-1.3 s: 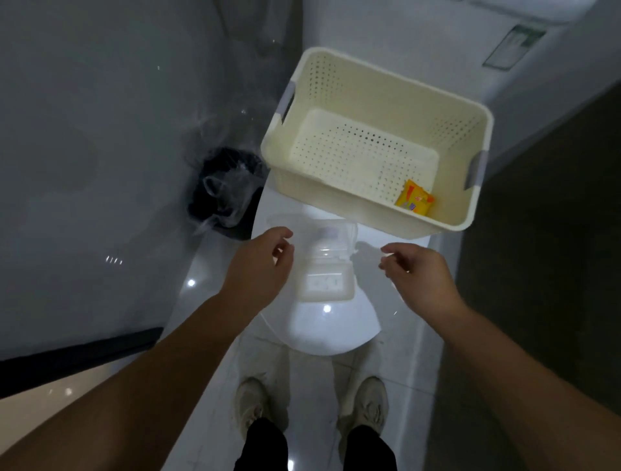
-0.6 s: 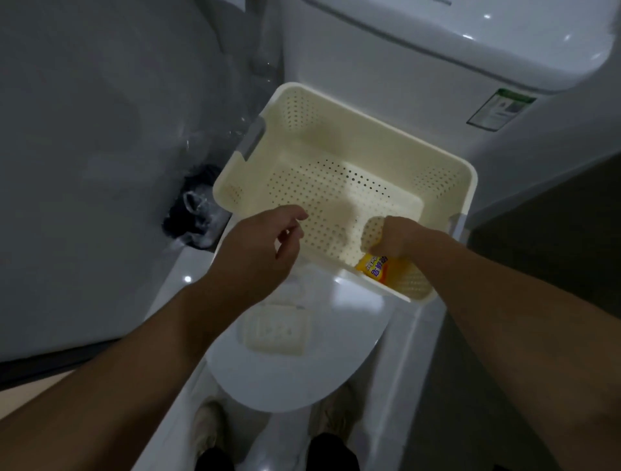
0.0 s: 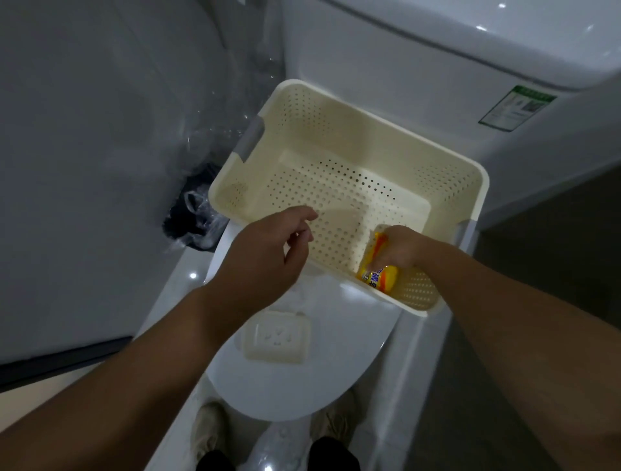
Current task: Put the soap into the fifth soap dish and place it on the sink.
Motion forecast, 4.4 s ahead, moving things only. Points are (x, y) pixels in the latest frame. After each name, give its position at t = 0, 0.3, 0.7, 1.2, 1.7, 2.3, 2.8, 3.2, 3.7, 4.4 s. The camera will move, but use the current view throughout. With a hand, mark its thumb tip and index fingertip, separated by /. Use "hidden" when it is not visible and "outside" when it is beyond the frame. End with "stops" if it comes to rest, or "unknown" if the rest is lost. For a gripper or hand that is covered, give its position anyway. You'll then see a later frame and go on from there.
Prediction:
yellow wrapped soap bar: (378, 262) (379, 254) (381, 210) (344, 220) (292, 266) (275, 361) (276, 342) (274, 342) stops
left hand: (310, 232)/(318, 212) (311, 231)/(319, 211) (355, 197)/(343, 161) (325, 197)/(321, 197) (244, 239)/(256, 234) (250, 352)/(248, 334) (254, 334)/(253, 323) (250, 341)/(263, 318) (241, 325)/(243, 300) (244, 309)/(245, 291)
right hand: (365, 271)/(377, 250) (378, 262)/(381, 240) (374, 214)/(382, 165) (361, 236)/(372, 165) (329, 260)/(317, 245) (300, 360)/(299, 368) (297, 343)/(299, 343) (299, 349)/(297, 349) (307, 333)/(313, 307) (305, 313)/(309, 299)

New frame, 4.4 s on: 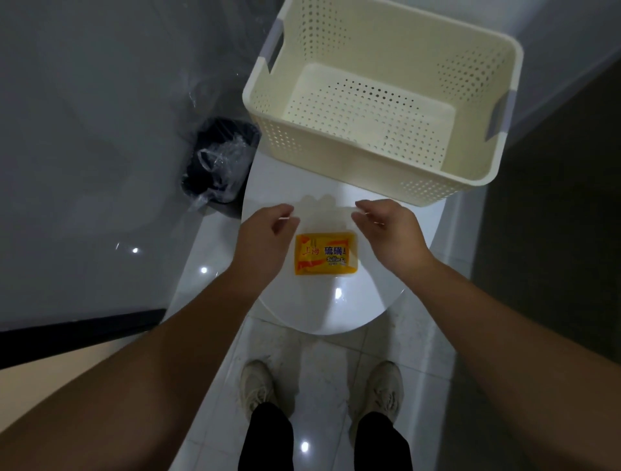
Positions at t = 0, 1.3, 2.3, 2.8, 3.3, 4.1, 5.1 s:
yellow wrapped soap bar: (325, 253) (326, 254) hidden hidden hidden hidden outside
soap dish with clear lid: (325, 248) (326, 253) hidden hidden hidden hidden outside
left hand: (294, 215)/(290, 203) (307, 258)/(300, 268) unknown
right hand: (356, 211)/(355, 202) (342, 253)/(348, 261) unknown

